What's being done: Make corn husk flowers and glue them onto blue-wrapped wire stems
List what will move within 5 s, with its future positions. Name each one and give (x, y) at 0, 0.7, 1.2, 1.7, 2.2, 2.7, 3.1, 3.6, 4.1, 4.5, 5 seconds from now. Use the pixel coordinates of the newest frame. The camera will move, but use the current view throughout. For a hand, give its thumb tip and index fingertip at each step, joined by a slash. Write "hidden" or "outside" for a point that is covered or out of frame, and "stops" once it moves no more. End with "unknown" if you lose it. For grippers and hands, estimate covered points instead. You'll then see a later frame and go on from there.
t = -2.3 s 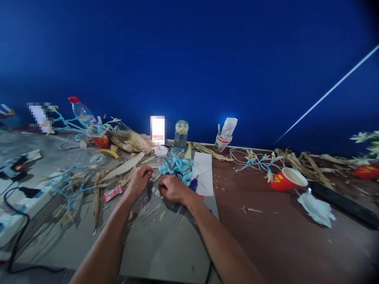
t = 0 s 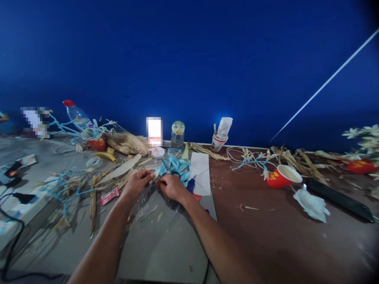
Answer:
small corn husk flower piece: (155, 175) (155, 176) (158, 172) (159, 174) (158, 175) (158, 175) (152, 167) (153, 167) (153, 167) (153, 168) (159, 173)
left hand: (156, 174)/(154, 177) (157, 175)/(155, 178) (157, 173)/(160, 174) (156, 175)/(159, 168) (158, 178)/(160, 176) (159, 177)/(158, 178) (152, 170)/(150, 171) (153, 170)/(152, 173) (153, 171)/(152, 173) (153, 171)/(152, 174) (160, 175)/(159, 177)
right hand: (160, 184)/(156, 187) (157, 185)/(156, 184) (165, 170)/(164, 173) (166, 167)/(166, 171) (164, 169)/(164, 172) (164, 169)/(164, 173) (160, 180)/(156, 181) (156, 196)/(154, 196) (157, 197)/(155, 198) (162, 184)/(158, 186) (166, 173)/(159, 174)

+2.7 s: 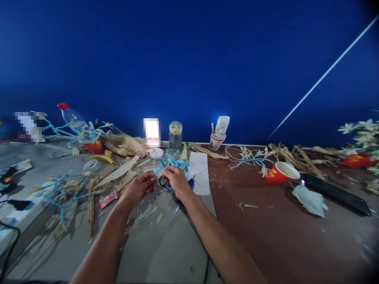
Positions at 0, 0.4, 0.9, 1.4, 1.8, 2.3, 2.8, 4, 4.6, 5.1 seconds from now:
dark blue hot glue gun: (189, 189) (189, 189) (189, 189) (189, 189) (189, 189) (189, 189) (189, 189) (189, 189) (186, 198) (194, 188)
small corn husk flower piece: (156, 176) (150, 168) (151, 168) (151, 169) (152, 169) (157, 174) (159, 174) (150, 167) (147, 167) (145, 168)
left hand: (157, 178)/(157, 180) (150, 171)/(148, 173) (151, 172)/(150, 174) (151, 172)/(150, 174) (151, 173)/(150, 175) (158, 176)/(157, 178) (160, 177)/(160, 179) (150, 171)/(152, 174) (148, 171)/(148, 172) (147, 171)/(147, 172)
right hand: (162, 170)/(163, 174) (159, 181)/(154, 182) (155, 197)/(153, 198) (156, 199)/(154, 199) (160, 185)/(157, 187) (164, 174)/(157, 175) (165, 172)/(158, 167) (175, 177)/(174, 171) (188, 207)/(191, 194) (196, 195)/(196, 187)

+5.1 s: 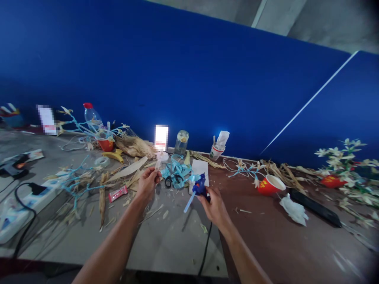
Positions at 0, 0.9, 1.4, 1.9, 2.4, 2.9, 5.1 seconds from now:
dark blue hot glue gun: (200, 188) (181, 178) (208, 167) (189, 180) (183, 184) (182, 183) hidden
small corn husk flower piece: (158, 166) (171, 176) (159, 170) (161, 166) (162, 166) stops
left hand: (160, 169)/(158, 171) (171, 178)/(170, 181) (164, 171)/(160, 174) (161, 172)/(160, 176) (162, 172)/(162, 175) (163, 173)/(163, 175) (164, 173)/(165, 173)
right hand: (200, 195)/(200, 189) (185, 188)/(182, 176) (201, 170)/(198, 169) (183, 184)/(179, 188) (178, 189)/(175, 189) (177, 188)/(175, 189) unknown

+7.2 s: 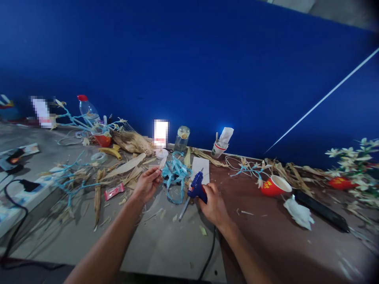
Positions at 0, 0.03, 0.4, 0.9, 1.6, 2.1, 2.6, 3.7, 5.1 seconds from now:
small corn husk flower piece: (162, 165) (162, 165) (162, 165) (164, 166) (166, 169) (166, 168) (166, 169) (169, 169) (173, 173)
left hand: (161, 171)/(161, 169) (161, 171)/(161, 169) (161, 171)/(161, 168) (164, 172)/(163, 170) (166, 173)/(163, 171) (165, 173)/(163, 172) (164, 173)/(162, 171) (166, 173)/(166, 172) (173, 179)/(174, 178)
right hand: (200, 197)/(199, 187) (200, 197)/(199, 187) (201, 199)/(201, 190) (179, 178)/(175, 176) (166, 172)/(167, 173) (167, 172)/(167, 173) (167, 172)/(164, 173) (169, 170)/(167, 170) (177, 164)/(175, 166)

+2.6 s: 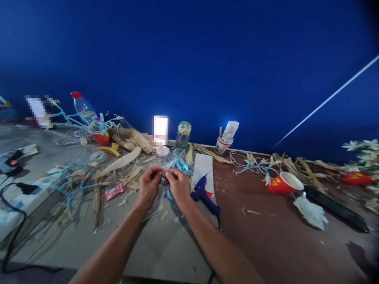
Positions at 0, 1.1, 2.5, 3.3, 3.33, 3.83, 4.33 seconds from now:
small corn husk flower piece: (166, 168) (169, 168) (174, 172) (171, 173) (171, 173) (171, 172) (169, 167)
left hand: (163, 172)/(162, 171) (166, 173)/(166, 171) (173, 179)/(174, 177) (173, 179)/(173, 179) (173, 179)/(173, 178) (173, 179)/(173, 178) (169, 175)/(169, 175)
right hand: (167, 172)/(164, 173) (169, 169)/(167, 169) (177, 162)/(175, 165) (172, 166)/(172, 172) (172, 166)/(172, 172) (173, 165)/(172, 171) (171, 171)/(170, 171)

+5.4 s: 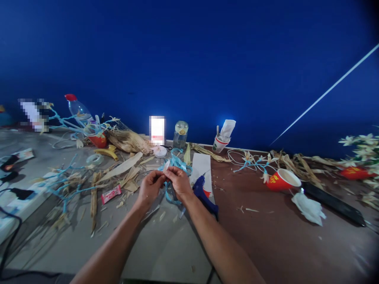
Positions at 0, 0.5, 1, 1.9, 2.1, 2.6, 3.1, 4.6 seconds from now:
left hand: (168, 176)/(166, 177) (165, 175)/(162, 171) (163, 174)/(161, 171) (166, 176)/(164, 172) (166, 176)/(165, 172) (163, 174)/(163, 172) (165, 174)/(163, 175) (160, 171)/(158, 170)

